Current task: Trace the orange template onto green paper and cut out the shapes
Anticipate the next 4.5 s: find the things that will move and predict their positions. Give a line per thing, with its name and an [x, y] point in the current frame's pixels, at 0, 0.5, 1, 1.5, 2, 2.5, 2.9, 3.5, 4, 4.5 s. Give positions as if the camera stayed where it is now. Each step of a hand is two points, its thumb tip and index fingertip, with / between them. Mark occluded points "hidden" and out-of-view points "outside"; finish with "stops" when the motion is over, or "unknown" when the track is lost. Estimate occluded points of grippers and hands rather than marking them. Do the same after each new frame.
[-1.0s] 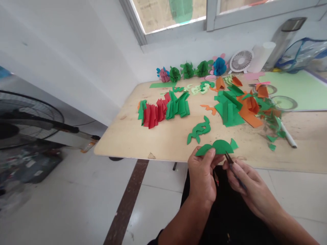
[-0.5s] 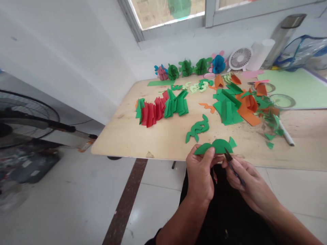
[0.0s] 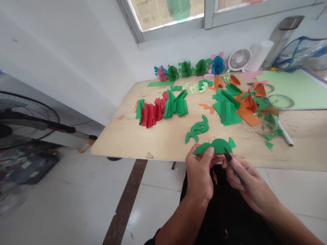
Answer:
green paper cutout: [216, 146] [215, 146] [215, 146] [216, 147] [216, 146] [216, 146] [216, 147] [220, 149] [213, 139] [221, 141]
small dark thread snips: [231, 163] [231, 162] [230, 162] [230, 162] [229, 160] [229, 160] [230, 160] [243, 150] [235, 157] [228, 161]
left hand: [216, 147]/[210, 149] [216, 146]/[210, 148] [217, 147]/[210, 149] [217, 148]/[210, 150] [217, 146]/[208, 148] [219, 146]/[209, 148] [218, 147]/[209, 149] [220, 151]/[212, 152] [216, 148]/[211, 149] [221, 150]/[217, 154]
right hand: [230, 159]/[224, 170] [229, 158]/[223, 169] [229, 159]/[224, 171] [230, 160]/[226, 173] [229, 158]/[225, 172] [230, 158]/[226, 172] [229, 158]/[226, 172] [233, 153]/[236, 161] [235, 151]/[229, 162] [229, 156]/[230, 176]

